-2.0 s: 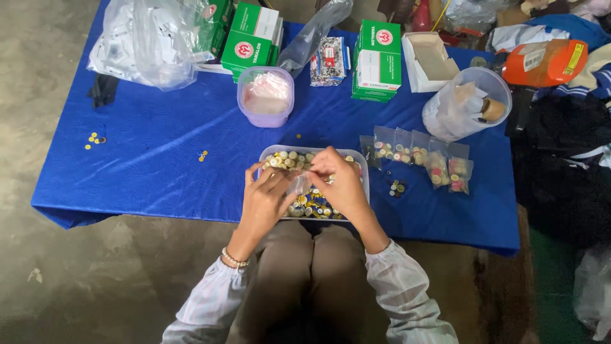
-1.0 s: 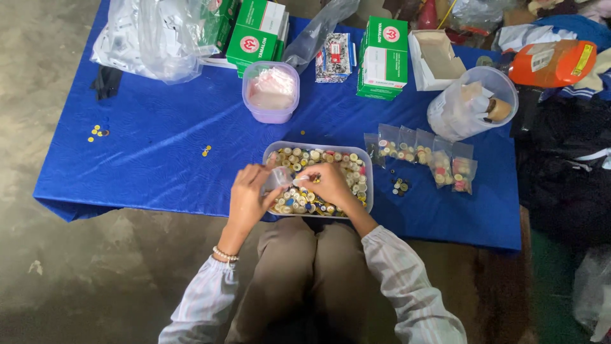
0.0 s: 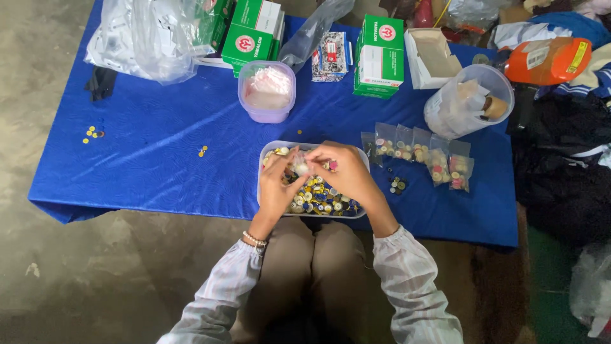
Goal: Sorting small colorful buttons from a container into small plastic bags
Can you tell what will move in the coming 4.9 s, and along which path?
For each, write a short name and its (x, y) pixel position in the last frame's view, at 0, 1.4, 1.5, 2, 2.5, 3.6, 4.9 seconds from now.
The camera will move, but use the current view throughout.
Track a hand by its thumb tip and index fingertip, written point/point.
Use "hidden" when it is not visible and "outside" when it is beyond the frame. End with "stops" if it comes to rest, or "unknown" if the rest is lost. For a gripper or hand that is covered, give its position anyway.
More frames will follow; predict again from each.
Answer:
small clear zip bag: (299, 163) (283, 154) (283, 153) (284, 151) (282, 150) (281, 148) (277, 146)
left hand: (308, 174)/(296, 150) (295, 164)/(280, 138) (296, 164)/(278, 138) (294, 164)/(278, 135) (291, 160)/(273, 134) (288, 158)/(275, 139) (286, 157)/(269, 134)
right hand: (311, 164)/(303, 162) (317, 188)/(316, 176) (316, 188)/(316, 175) (320, 181)/(320, 172) (323, 178)/(325, 169) (330, 174)/(330, 168) (332, 175)/(332, 169)

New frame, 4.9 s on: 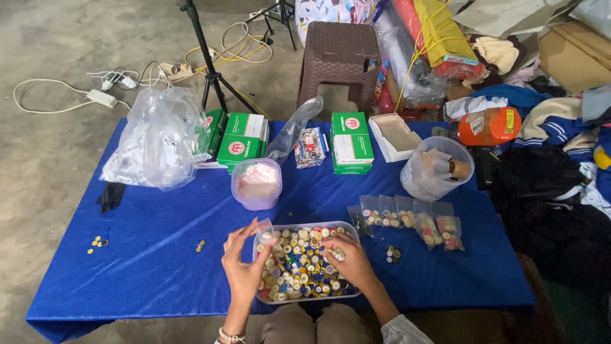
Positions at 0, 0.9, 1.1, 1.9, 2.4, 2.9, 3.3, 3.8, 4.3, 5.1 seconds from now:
small clear zip bag: (265, 232) (262, 232) (262, 230) (262, 232) (261, 232) (257, 230) (267, 232) (281, 240) (277, 238) (270, 244)
left hand: (274, 241)/(257, 222) (270, 240)/(253, 221) (270, 240)/(255, 225) (271, 244)/(253, 220) (274, 242)/(251, 219) (268, 239)/(248, 215) (277, 243)/(257, 219) (291, 249)/(274, 225) (285, 249)/(268, 221) (278, 256)/(265, 229)
right hand: (323, 252)/(322, 246) (323, 252)/(322, 246) (323, 252)/(323, 247) (321, 254)/(320, 247) (322, 252)/(322, 245) (329, 255)/(327, 246) (339, 251)/(337, 243) (328, 258)/(327, 252) stops

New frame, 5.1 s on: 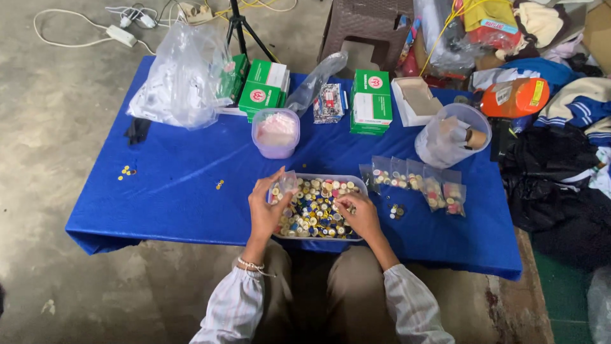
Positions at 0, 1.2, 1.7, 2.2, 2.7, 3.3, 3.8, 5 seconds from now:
small clear zip bag: (287, 183) (297, 184) (296, 180) (287, 175) (300, 191) (303, 177) (306, 173) (302, 186)
left hand: (293, 195)/(284, 169) (300, 196)/(296, 170) (300, 188)/(294, 168) (295, 186)/(284, 163) (305, 198)/(304, 178) (309, 200)/(305, 178) (301, 189)/(304, 175) (292, 189)/(297, 185)
right hand: (336, 206)/(336, 202) (318, 180)/(316, 172) (316, 174)/(313, 170) (317, 206)/(318, 201) (310, 190)/(315, 190) (316, 173)/(311, 172) (323, 166)/(315, 165) (318, 182)/(313, 176)

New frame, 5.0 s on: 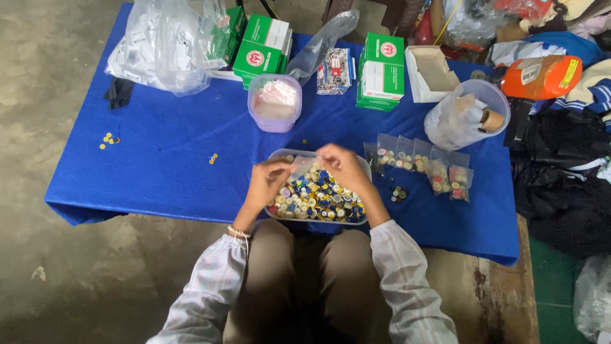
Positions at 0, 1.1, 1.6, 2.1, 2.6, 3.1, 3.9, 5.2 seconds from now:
small clear zip bag: (303, 166) (297, 167) (309, 165) (312, 164) (316, 170) (320, 171) (323, 174) (454, 177)
left hand: (292, 170)/(298, 166) (290, 172)/(291, 169) (306, 160)/(311, 159) (310, 163)/(314, 157) (312, 167)/(317, 164) (313, 169)/(321, 165) (322, 170)/(328, 168) (305, 167)/(309, 155)
right hand: (321, 163)/(315, 155) (305, 169)/(300, 158) (319, 161)/(316, 149) (320, 161)/(319, 159) (320, 167)/(322, 165) (327, 167)/(326, 165) (329, 170)/(328, 168) (439, 184)/(446, 181)

